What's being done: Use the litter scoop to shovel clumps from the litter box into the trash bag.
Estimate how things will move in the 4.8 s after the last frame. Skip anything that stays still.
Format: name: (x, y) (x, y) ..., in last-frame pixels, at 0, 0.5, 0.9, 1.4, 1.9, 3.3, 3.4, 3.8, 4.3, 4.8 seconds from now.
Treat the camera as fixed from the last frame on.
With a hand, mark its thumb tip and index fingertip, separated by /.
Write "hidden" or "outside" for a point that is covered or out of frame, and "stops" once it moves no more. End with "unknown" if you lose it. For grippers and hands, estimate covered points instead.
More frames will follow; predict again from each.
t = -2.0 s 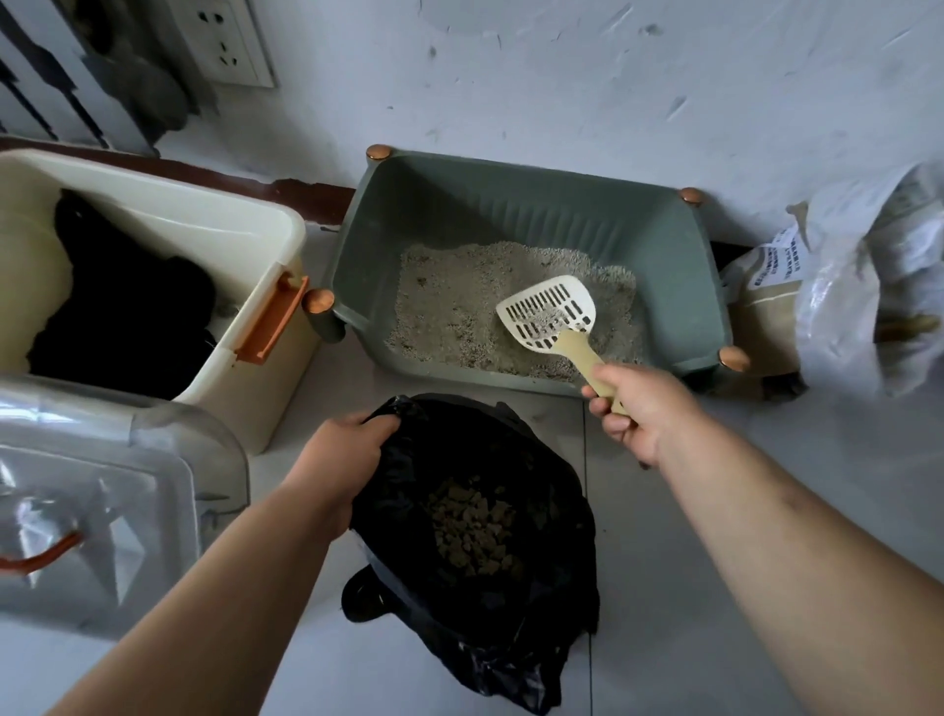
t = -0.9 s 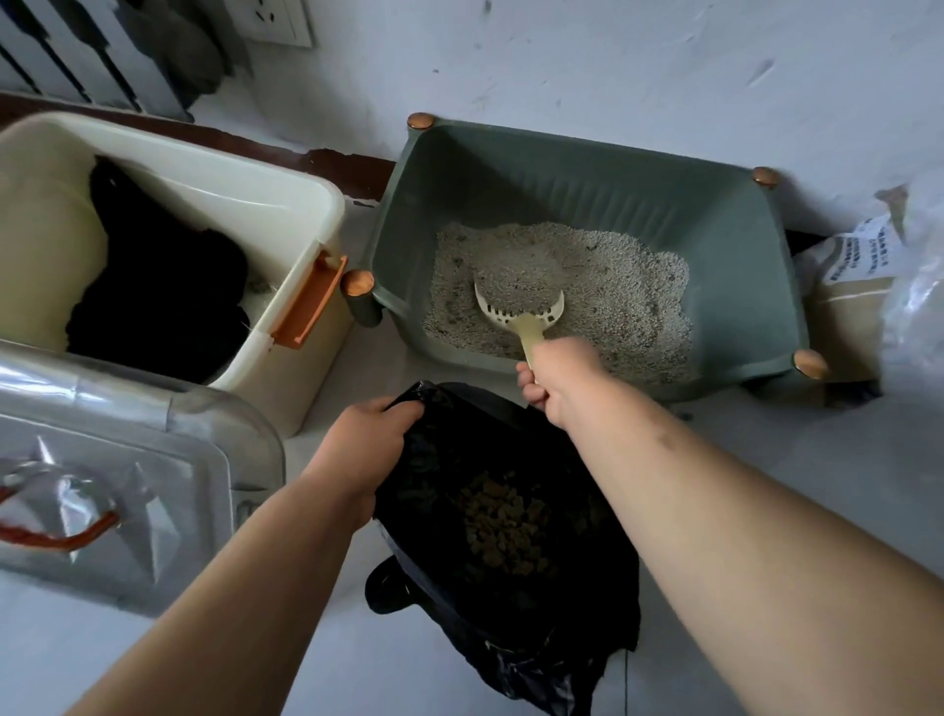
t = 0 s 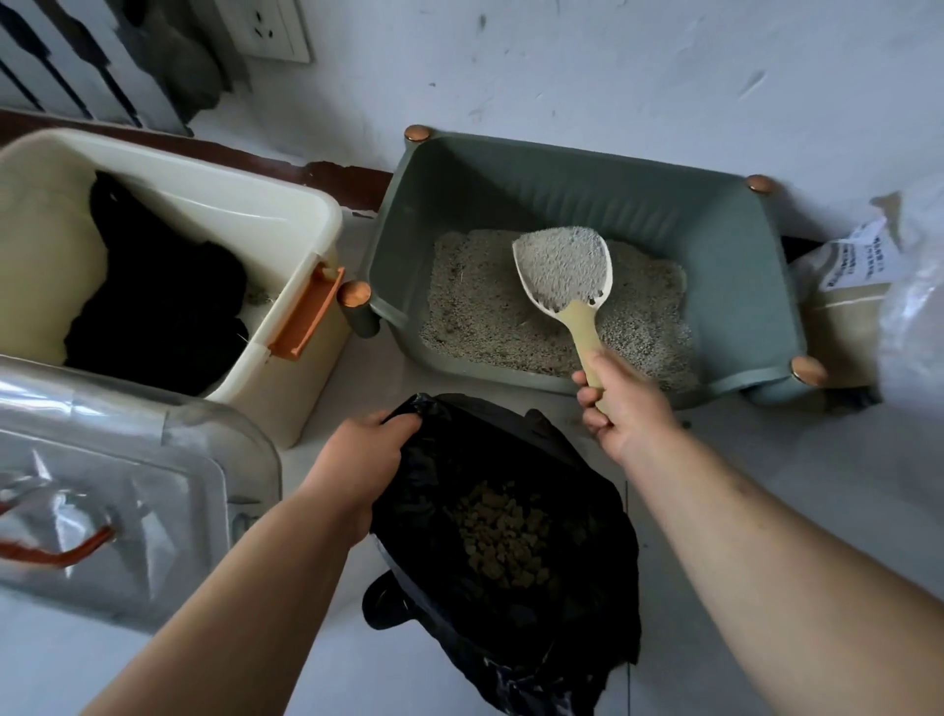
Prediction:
cream slotted litter scoop: (572, 303) (597, 308) (601, 303) (536, 338) (472, 308) (535, 299) (547, 299) (569, 326) (591, 343) (560, 498)
black plastic trash bag: (504, 546) (513, 557) (514, 561) (507, 556) (489, 544) (503, 552) (507, 556) (511, 568) (508, 570) (503, 585)
left hand: (423, 428)/(436, 437) (431, 437)/(442, 447) (434, 437)/(449, 446) (418, 438)/(432, 444) (404, 426)/(420, 433) (421, 433)/(435, 445) (424, 437)/(439, 449) (424, 442)/(439, 451) (414, 449)/(426, 455) (390, 443)/(399, 464)
right hand: (589, 351)/(584, 345) (614, 363)/(610, 357) (617, 357)/(615, 351) (585, 341)/(576, 352) (481, 344)/(468, 349) (563, 358)/(552, 356) (575, 366)/(559, 364) (607, 397)/(598, 379) (634, 425)/(621, 405) (671, 582)/(636, 545)

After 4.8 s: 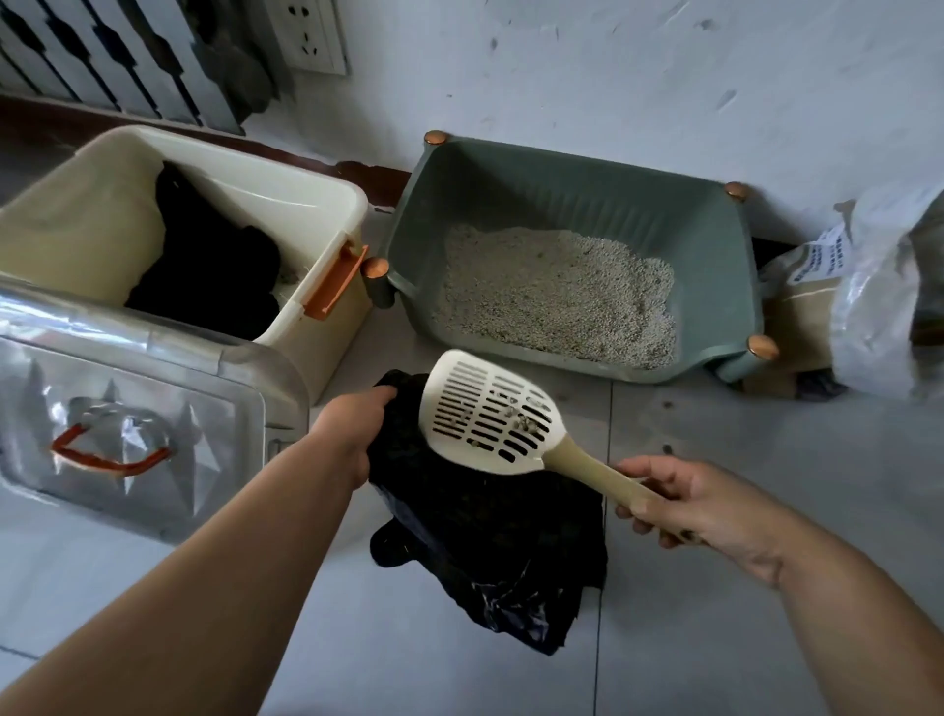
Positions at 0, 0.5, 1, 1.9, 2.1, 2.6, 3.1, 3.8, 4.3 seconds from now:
cream slotted litter scoop: (541, 443) (565, 394) (627, 300) (699, 295) (698, 299) (671, 308) (660, 309) (657, 324) (624, 329)
black plastic trash bag: (490, 517) (495, 500) (512, 503) (529, 502) stops
left hand: (400, 393)/(407, 412) (424, 382)/(429, 396) (468, 392)/(471, 411) (483, 392)/(491, 410) (487, 392)/(493, 412) (486, 392)/(494, 409) stops
right hand: (631, 512)/(603, 481) (642, 459)/(631, 433) (691, 315)/(693, 322) (755, 278)/(750, 266) (752, 293)/(756, 272) (736, 280)/(735, 284) (717, 283)/(730, 307) (723, 312)/(721, 333) (681, 327)/(676, 331)

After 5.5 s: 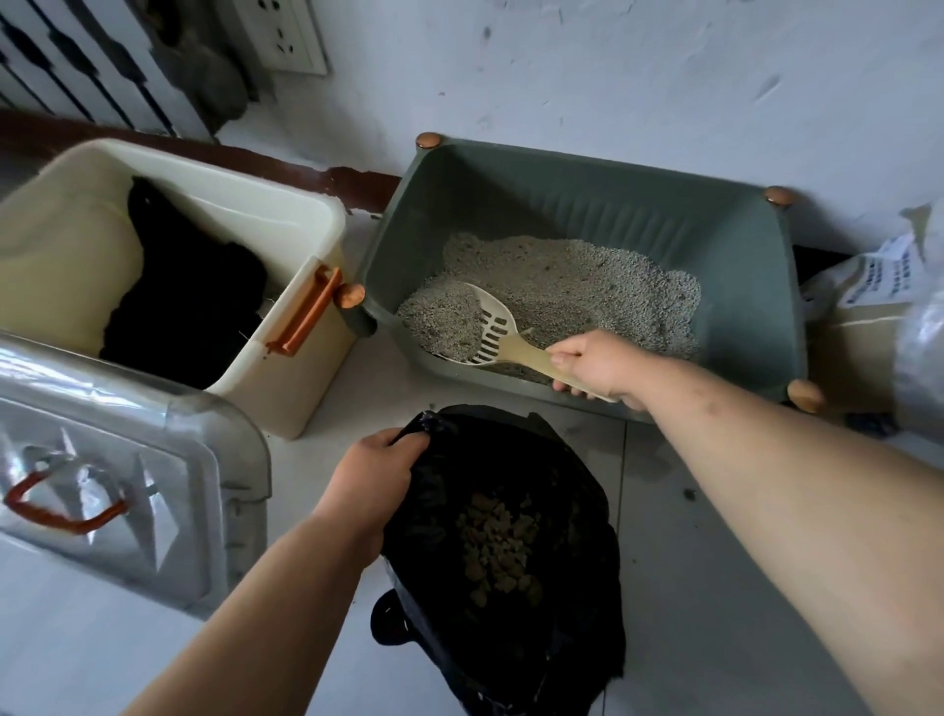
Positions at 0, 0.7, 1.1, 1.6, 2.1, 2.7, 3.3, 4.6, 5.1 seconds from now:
cream slotted litter scoop: (501, 344) (547, 338) (568, 329) (578, 327) (577, 334) (593, 326) (552, 483) (563, 535) (579, 548)
black plastic trash bag: (501, 558) (497, 558) (494, 566) (496, 566) (494, 569) (493, 573) (484, 578) (484, 572) (495, 574)
left hand: (432, 439)/(447, 450) (422, 444)/(435, 461) (427, 447)/(444, 458) (431, 448)/(446, 458) (439, 445)/(446, 453) (451, 436)/(447, 451) (388, 417)/(396, 451) (403, 440)/(404, 476) (434, 434)/(429, 418)
right hand: (556, 356)/(540, 353) (600, 367)/(584, 361) (618, 367)/(599, 367) (632, 362)/(610, 360) (627, 367)/(608, 367) (639, 373)/(621, 363) (642, 520)/(620, 500) (649, 615)/(606, 505) (650, 634)/(625, 535)

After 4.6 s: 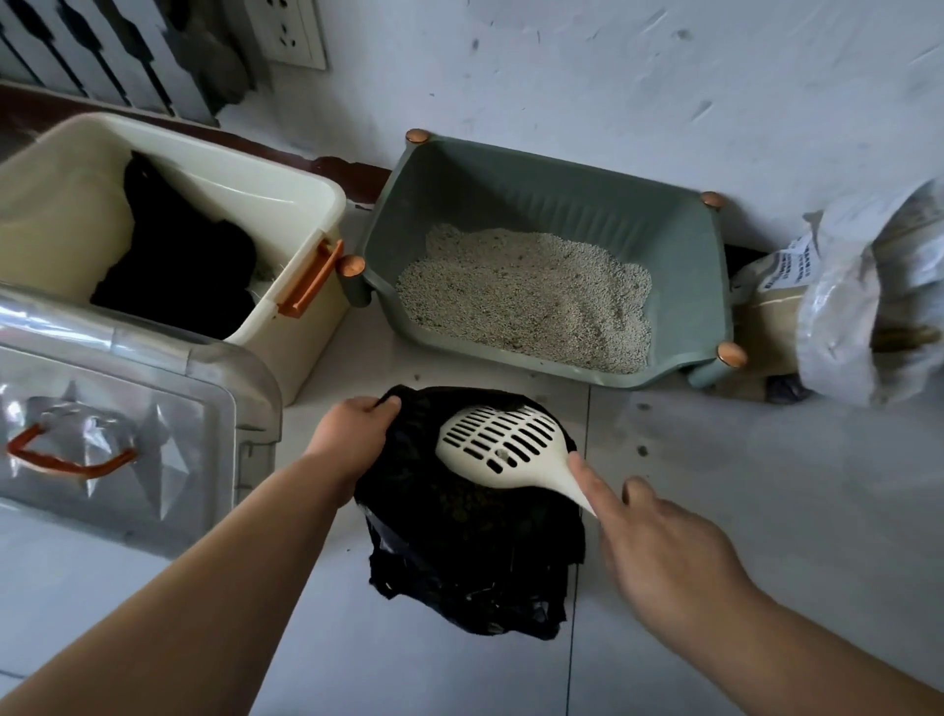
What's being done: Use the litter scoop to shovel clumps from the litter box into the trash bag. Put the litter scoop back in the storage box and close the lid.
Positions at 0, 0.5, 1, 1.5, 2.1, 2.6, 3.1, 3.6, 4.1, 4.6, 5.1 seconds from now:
cream slotted litter scoop: (541, 465) (555, 484) (545, 484) (542, 457) (533, 463) (512, 347) (266, 238) (242, 260) (217, 252) stops
black plastic trash bag: (469, 514) (480, 513) (478, 512) (456, 467) stops
clear box lid with orange handle: (89, 422) (89, 422) (89, 422) (89, 422) (89, 422) (89, 422) (89, 422) (89, 422) (101, 417) (106, 270) (157, 230)
left hand: (400, 394)/(398, 428) (429, 387)/(422, 376) (422, 383)/(426, 376) (400, 374)/(418, 368) (388, 371)/(409, 363) (380, 284)/(402, 278) (83, 217)/(110, 204) outside/(9, 239) outside outside (12, 253)/outside
right hand: (612, 525)/(577, 435) (611, 548)/(592, 467) (593, 541)/(584, 467) (587, 542)/(582, 459) (580, 564)/(576, 489) (523, 435)/(525, 435) (285, 240)/(264, 256) (255, 236)/(279, 199) (215, 446)/(257, 441) (199, 253)/(193, 249) (257, 166)/(308, 201)

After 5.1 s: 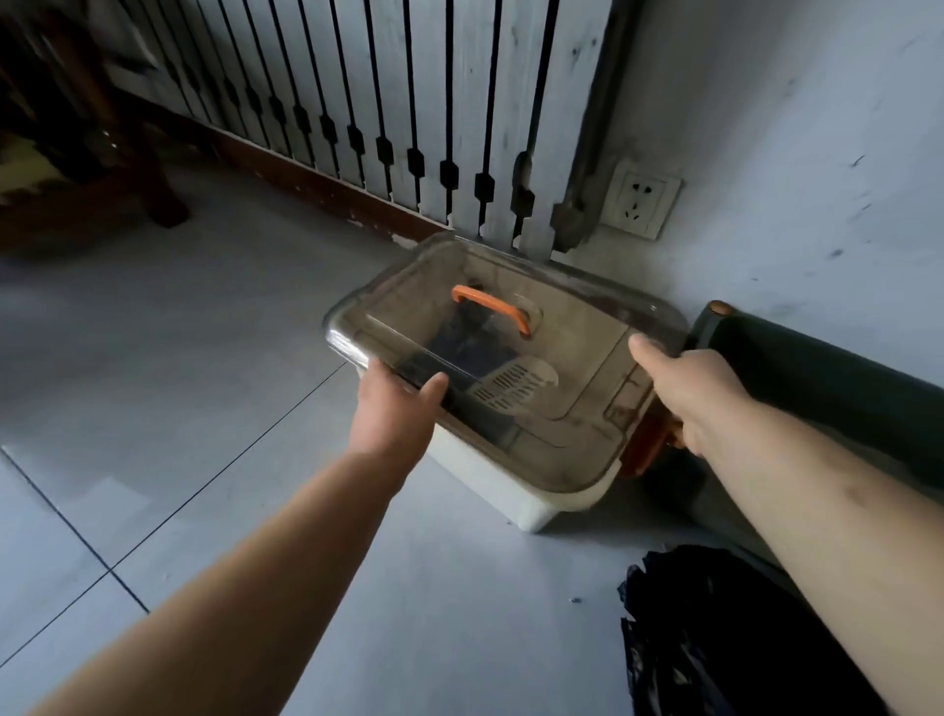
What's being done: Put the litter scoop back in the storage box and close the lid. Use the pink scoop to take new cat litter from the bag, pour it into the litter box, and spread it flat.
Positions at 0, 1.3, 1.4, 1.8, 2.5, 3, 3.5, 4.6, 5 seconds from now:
clear box lid with orange handle: (501, 354) (506, 348) (506, 347) (486, 331) stops
left hand: (438, 369)/(407, 357) (494, 409)/(462, 375) (501, 407)/(460, 370) (646, 450)/(591, 369) outside/(936, 600) outside outside outside outside
right hand: (636, 336)/(656, 368) (634, 387)/(661, 376) (639, 384)/(661, 372) (745, 416)/(740, 410) outside outside outside outside outside

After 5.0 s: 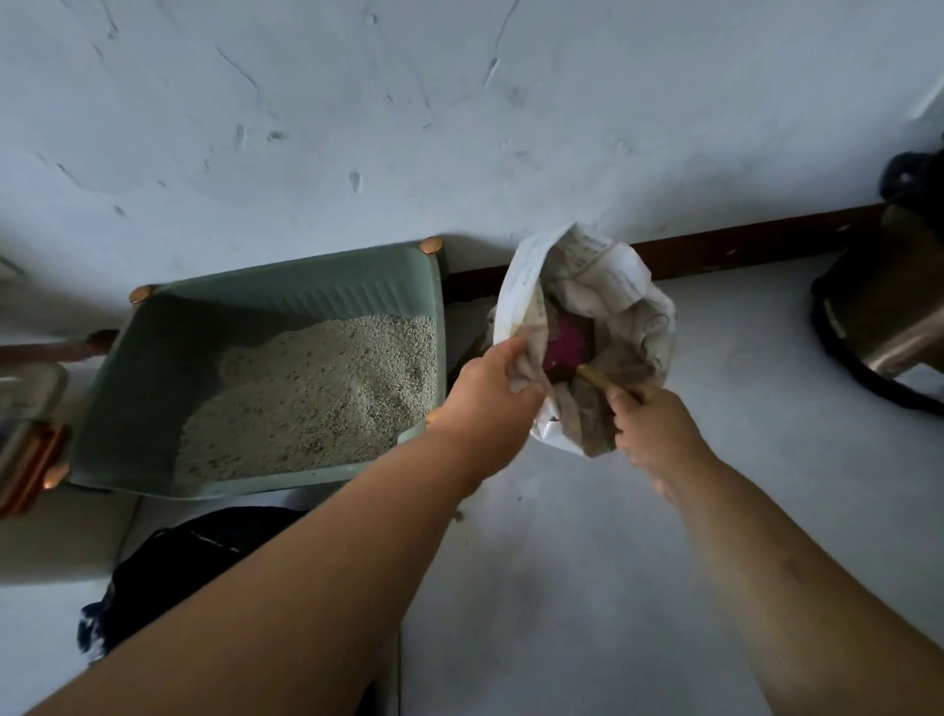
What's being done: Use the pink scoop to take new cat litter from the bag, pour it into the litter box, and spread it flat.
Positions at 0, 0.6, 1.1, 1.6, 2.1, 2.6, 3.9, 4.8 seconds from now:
pink scoop with wooden handle: (578, 365) (636, 372) (673, 359) (647, 343) (368, 341) (230, 417) (176, 394) (217, 390)
left hand: (542, 379)/(531, 332) (537, 355)/(521, 304) (536, 351)/(518, 298) (519, 361)/(511, 315) (354, 412)/(370, 386) (161, 506)/(175, 486) (119, 504)/(129, 481) (154, 488)/(168, 468)
right hand: (609, 383)/(609, 408) (682, 405)/(665, 418) (725, 392)/(706, 413) (718, 369)/(694, 393) (495, 333)/(496, 369) (329, 386)/(342, 416) (263, 388)/(255, 378) (309, 381)/(274, 363)

